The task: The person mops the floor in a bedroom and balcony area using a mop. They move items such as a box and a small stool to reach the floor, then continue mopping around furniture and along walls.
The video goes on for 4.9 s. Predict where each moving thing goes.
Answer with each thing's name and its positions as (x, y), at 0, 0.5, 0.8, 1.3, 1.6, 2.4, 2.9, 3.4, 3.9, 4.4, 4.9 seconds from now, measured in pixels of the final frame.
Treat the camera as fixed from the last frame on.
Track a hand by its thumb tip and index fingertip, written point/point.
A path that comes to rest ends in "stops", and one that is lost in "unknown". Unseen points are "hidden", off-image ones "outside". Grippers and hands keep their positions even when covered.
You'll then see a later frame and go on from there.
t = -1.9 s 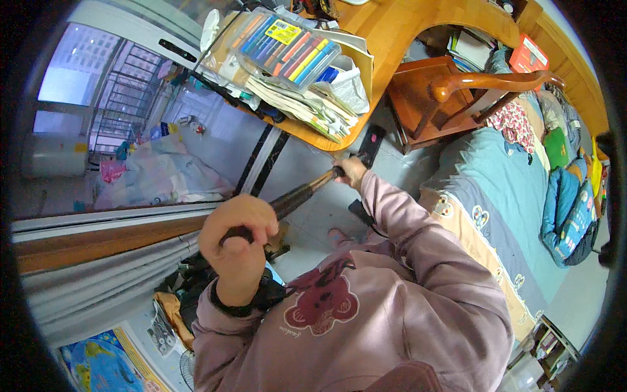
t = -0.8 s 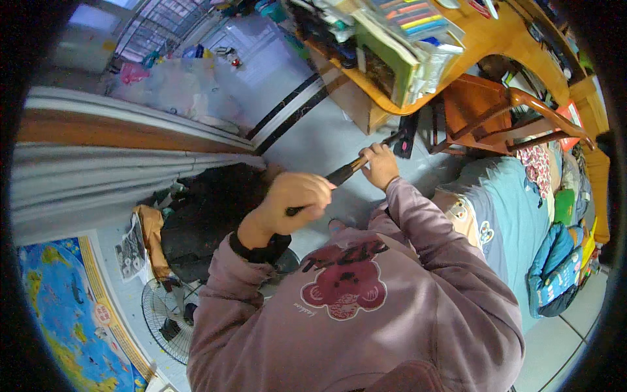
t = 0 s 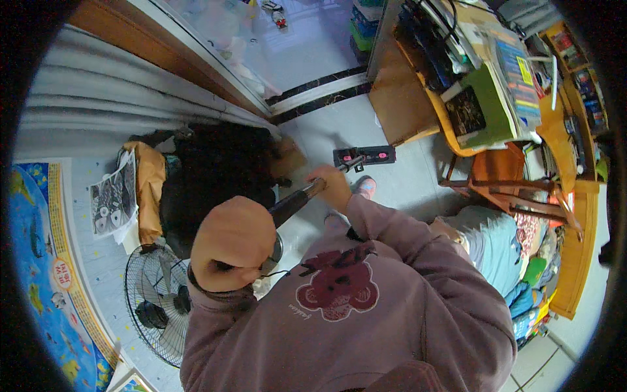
black flat mop with metal pole: (313, 188) (308, 97) (302, 74) (269, 57) (228, 65) (252, 47) (227, 53) (286, 22) outside outside outside
left hand: (256, 279)/(252, 268) (326, 125)/(313, 108) (287, 84)/(264, 81) (207, 33)/(212, 51) (148, 40)/(159, 54) (175, 22)/(181, 36) (151, 19)/(157, 25) (262, 10)/(265, 7) outside outside outside
right hand: (313, 190)/(309, 183) (294, 120)/(290, 108) (292, 106)/(288, 99) (287, 88)/(281, 79) (248, 102)/(242, 97) (269, 80)/(267, 80) (247, 92)/(243, 90) (296, 46)/(292, 41) (294, 33)/(293, 27) (292, 10)/(293, 6) (257, 3)/(260, 1)

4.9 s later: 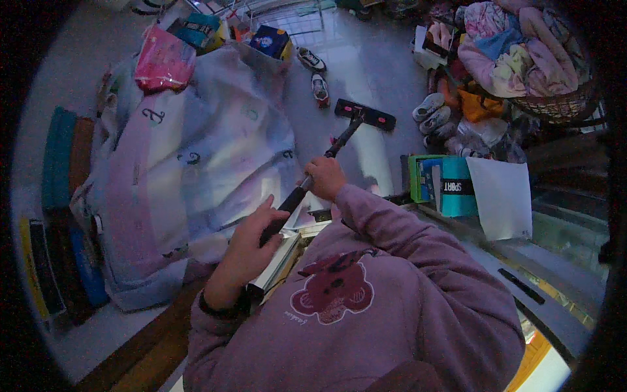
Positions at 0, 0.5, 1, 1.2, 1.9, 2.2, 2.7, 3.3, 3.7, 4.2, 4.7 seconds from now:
black flat mop with metal pole: (306, 183) (351, 101) (316, 66) (321, 45) (334, 15) outside outside outside outside (332, 19) (335, 78)
left hand: (277, 240)/(281, 218) (336, 131)/(335, 114) (296, 73)/(288, 63) (301, 46)/(299, 41) (313, 10)/(314, 8) outside outside outside outside outside (370, 77)/(345, 67)
right hand: (305, 183)/(309, 175) (351, 107)/(349, 101) (315, 83)/(309, 80) (325, 61)/(321, 56) (337, 30)/(336, 28) (306, 11)/(309, 8) (321, 2)/outside (308, 10)/(305, 12) (319, 21)/(314, 21) (332, 42)/(326, 43) (331, 92)/(330, 93)

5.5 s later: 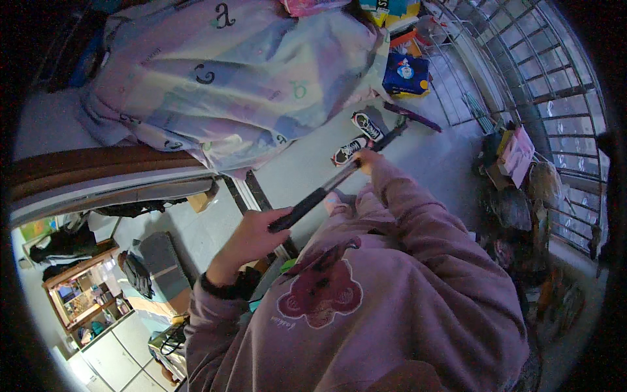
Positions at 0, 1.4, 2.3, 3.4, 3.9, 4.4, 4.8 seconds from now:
black flat mop with metal pole: (341, 176) (415, 160) (379, 101) (452, 118) (501, 193) (515, 159) (509, 171)
left hand: (285, 237)/(289, 213) (387, 168)/(396, 151) (329, 85)/(341, 70) (460, 47)/(472, 57) (520, 168)/(526, 176) (548, 124)/(553, 138) (526, 129)/(530, 142)
right hand: (358, 165)/(355, 162) (412, 168)/(415, 162) (374, 117)/(379, 111) (424, 132)/(433, 135) (486, 191)/(486, 196) (487, 160)/(491, 162) (489, 174)/(497, 177)

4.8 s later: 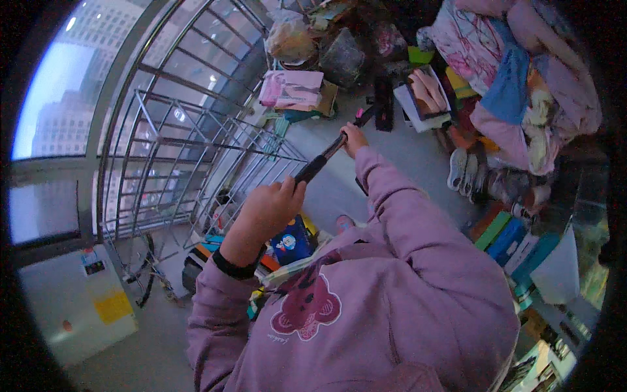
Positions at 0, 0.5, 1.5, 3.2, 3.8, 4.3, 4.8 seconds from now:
black flat mop with metal pole: (334, 148) (343, 175) (401, 225) (389, 208) (280, 208) (273, 251) (306, 226)
left hand: (292, 204)/(300, 185) (272, 195)/(278, 180) (359, 213)/(369, 205) (350, 187)/(366, 181) (226, 265)/(225, 251) (236, 315)/(226, 303) (301, 298)/(291, 289)
right hand: (342, 142)/(340, 133) (349, 179)/(357, 171) (398, 230)/(407, 226) (385, 214)/(390, 216) (297, 198)/(296, 192) (296, 236)/(293, 230) (319, 211)/(314, 203)

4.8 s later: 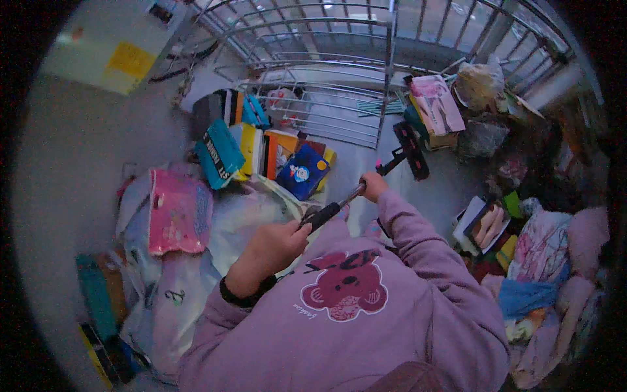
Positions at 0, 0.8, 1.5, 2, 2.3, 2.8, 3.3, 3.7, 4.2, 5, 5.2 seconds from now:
black flat mop with metal pole: (351, 195) (320, 277) (308, 355) (333, 354) (327, 346) (315, 354) (265, 386) (256, 390) (298, 386) (259, 390) outside
left hand: (302, 242)/(306, 229) (279, 336)/(276, 327) outside outside outside outside outside outside outside outside outside
right hand: (357, 192)/(362, 183) (340, 263)/(340, 253) (328, 333)/(325, 325) (350, 327)/(347, 319) (345, 319)/(341, 313) (337, 327)/(335, 320) (288, 370)/(285, 364) (268, 369)/(268, 367) (313, 365)/(313, 362) (272, 371)/(271, 366) (285, 376)/(281, 365)

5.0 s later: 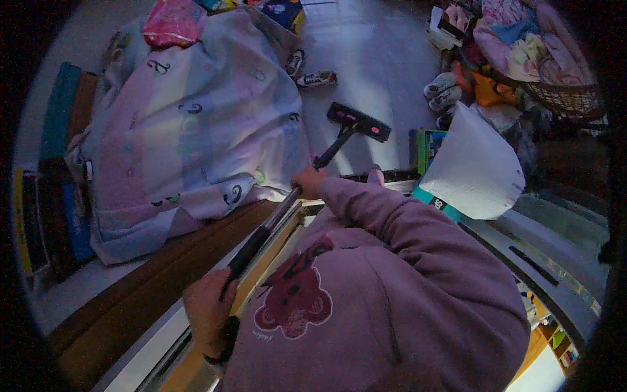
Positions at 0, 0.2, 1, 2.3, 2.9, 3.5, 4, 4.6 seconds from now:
black flat mop with metal pole: (284, 207) (274, 209) (286, 183) (294, 105) (291, 111) (320, 88) (300, 81) (284, 105)
teal shoebox with black stripe: (439, 205) (439, 205) (439, 205) (385, 121) (384, 119) (450, 108) (490, 165) (490, 165)
white sheet of paper: (473, 167) (473, 167) (473, 167) (473, 167) (473, 167) (473, 167) (473, 167) (338, 135)
left hand: (233, 283)/(224, 272) (216, 283)/(209, 273) (181, 243)/(178, 240) (239, 69)/(239, 86) (228, 78)/(232, 95) (259, 50)/(265, 66) (256, 50)/(266, 64) (233, 78)/(226, 93)
right hand: (300, 197)/(296, 187) (322, 193)/(310, 175) (414, 189)/(414, 176) (380, 150)/(400, 146) (368, 142)/(394, 138) (434, 147)/(449, 147) (449, 204)/(462, 203) (336, 160)/(333, 160)

